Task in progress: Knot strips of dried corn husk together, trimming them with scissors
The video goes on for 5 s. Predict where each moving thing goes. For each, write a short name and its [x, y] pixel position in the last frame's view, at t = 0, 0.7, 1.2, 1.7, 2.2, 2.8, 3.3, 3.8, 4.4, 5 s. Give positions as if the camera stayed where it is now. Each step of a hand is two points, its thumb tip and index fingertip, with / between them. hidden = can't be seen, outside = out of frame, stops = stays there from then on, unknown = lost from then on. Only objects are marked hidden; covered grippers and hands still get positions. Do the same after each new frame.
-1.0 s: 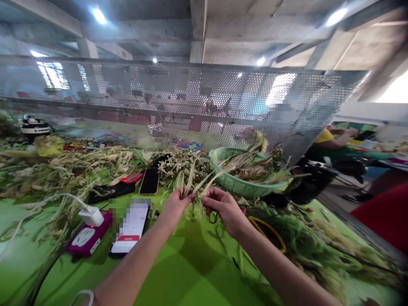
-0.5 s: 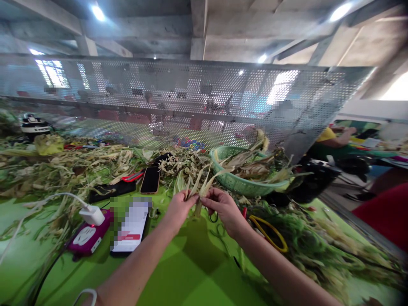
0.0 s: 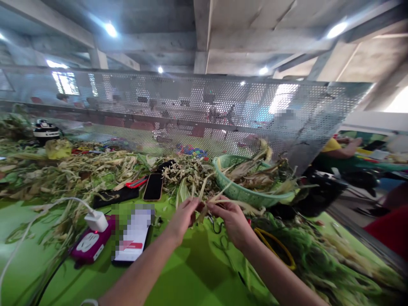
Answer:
bundle of dried corn husk strips: [204, 202] [207, 201] [211, 201] [196, 212] [197, 212] [210, 205] [187, 196] stops
left hand: [199, 200]/[202, 205] [204, 205]/[201, 210] [196, 196]/[202, 201] [189, 190]/[198, 187] [197, 194]/[203, 189] [215, 222]/[217, 225] [199, 200]/[197, 200] stops
right hand: [209, 205]/[209, 204] [210, 204]/[209, 203] [211, 203]/[213, 195] [193, 225]/[191, 214] [191, 227]/[191, 213] [206, 209]/[208, 211] [204, 210]/[206, 211] [206, 210]/[207, 214] stops

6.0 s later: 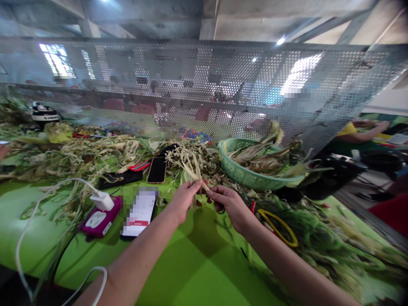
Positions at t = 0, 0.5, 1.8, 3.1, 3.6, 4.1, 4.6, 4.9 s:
bundle of dried corn husk strips: [196, 176] [199, 175] [193, 180] [191, 184] [192, 188] [193, 186] [192, 184] [195, 185]
left hand: [203, 180]/[208, 183] [206, 183]/[212, 182] [199, 177]/[202, 189] [196, 174]/[198, 186] [196, 173]/[197, 184] [197, 173]/[198, 186] [198, 175]/[199, 186] [201, 176]/[202, 187]
right hand: [207, 191]/[210, 198] [207, 191]/[208, 190] [202, 194]/[199, 204] [199, 199]/[198, 208] [195, 212]/[200, 210] [197, 210]/[201, 207] [199, 199]/[201, 208] [203, 196]/[202, 204]

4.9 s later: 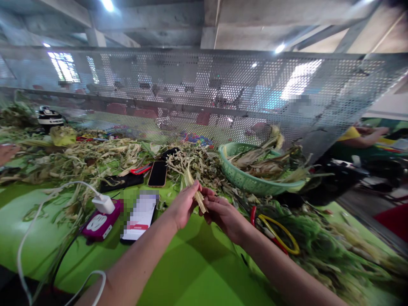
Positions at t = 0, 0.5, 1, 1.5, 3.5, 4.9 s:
bundle of dried corn husk strips: [195, 190] [190, 189] [191, 189] [196, 184] [205, 193] [194, 185]
left hand: [200, 181]/[202, 191] [196, 180]/[198, 188] [200, 181]/[209, 191] [205, 188]/[206, 190] [210, 196]/[211, 208] [199, 182]/[204, 190]
right hand: [203, 200]/[202, 208] [201, 206]/[204, 203] [200, 209]/[200, 208] [206, 198]/[207, 202] [303, 264]/[300, 247] [227, 197]/[225, 202]

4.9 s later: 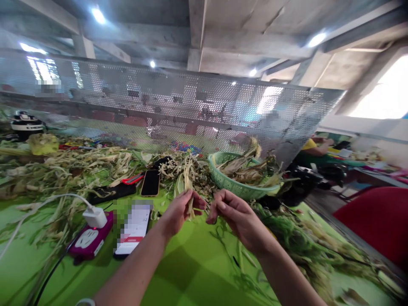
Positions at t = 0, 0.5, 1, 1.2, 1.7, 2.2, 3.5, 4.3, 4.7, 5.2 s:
bundle of dried corn husk strips: [189, 192] [200, 194] [199, 193] [202, 196] [195, 192] [193, 190] [207, 203] [191, 188] [189, 186] [197, 205]
thin dark string: [218, 219] [218, 219] [218, 219] [218, 219] [218, 219] [218, 219] [218, 219] [212, 216] [212, 211] [210, 207]
left hand: [194, 190]/[198, 197] [204, 197]/[207, 210] [201, 196]/[206, 209] [205, 200]/[209, 213] [198, 194]/[203, 203] [197, 192]/[203, 195] [210, 204]/[211, 213] [193, 189]/[192, 198] [192, 188]/[193, 196] [205, 198]/[204, 206]
right hand: [220, 201]/[219, 207] [213, 195]/[211, 190] [219, 191]/[220, 194] [210, 195]/[208, 191] [222, 196]/[224, 200] [215, 195]/[213, 203] [210, 200]/[209, 202] [211, 216]/[212, 216] [212, 202]/[213, 204] [212, 201]/[213, 198]

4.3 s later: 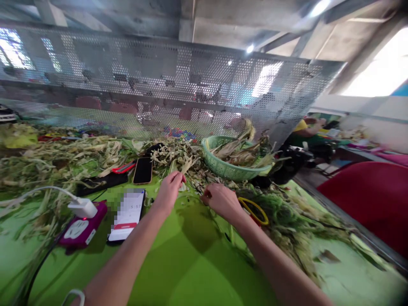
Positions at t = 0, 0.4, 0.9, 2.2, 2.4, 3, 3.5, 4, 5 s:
bundle of dried corn husk strips: [183, 173] [181, 170] [189, 189] [194, 192] [200, 193] [191, 182] [199, 189] [187, 184] [186, 183]
thin dark string: [205, 198] [204, 194] [201, 189] [202, 192] [207, 194] [194, 189] [205, 192] [191, 187] [190, 187]
left hand: [184, 173]/[185, 182] [183, 172]/[185, 180] [197, 182]/[197, 189] [194, 189]/[194, 200] [206, 203]/[202, 213] [193, 181]/[190, 190] [202, 195]/[204, 201] [190, 181]/[189, 187] [191, 181]/[190, 186]
right hand: [205, 198]/[205, 198] [205, 185]/[206, 187] [204, 183]/[205, 181] [211, 189]/[207, 191] [211, 187]/[208, 189] [199, 192]/[195, 195] [206, 185]/[204, 187] [196, 192]/[193, 196] [194, 192]/[191, 195]

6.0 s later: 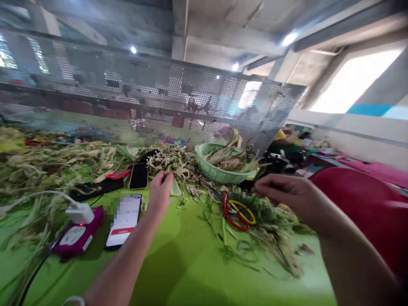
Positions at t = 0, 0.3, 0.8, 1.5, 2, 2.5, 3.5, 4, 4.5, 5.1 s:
bundle of dried corn husk strips: [169, 174] [175, 178] [179, 182] [181, 181] [177, 184] [174, 185] [186, 184] [191, 185] [185, 192] [182, 197]
thin dark string: [207, 186] [190, 185] [186, 180] [186, 184] [185, 186] [183, 188] [191, 194] [196, 197] [193, 199] [193, 203]
left hand: [172, 175]/[173, 177] [177, 175]/[178, 180] [182, 180]/[183, 182] [184, 179]/[183, 184] [179, 176]/[178, 181] [178, 176]/[176, 180] [187, 186]/[192, 186] [188, 185]/[190, 188] [188, 182]/[189, 186] [190, 189]/[189, 189]
right hand: [258, 189]/[256, 191] [210, 187]/[203, 186] [186, 184]/[190, 180] [188, 186]/[192, 180] [185, 189]/[188, 183] [187, 188]/[187, 188] [190, 182]/[190, 187] [194, 181]/[196, 186] [189, 185]/[193, 192] [193, 182]/[193, 190]

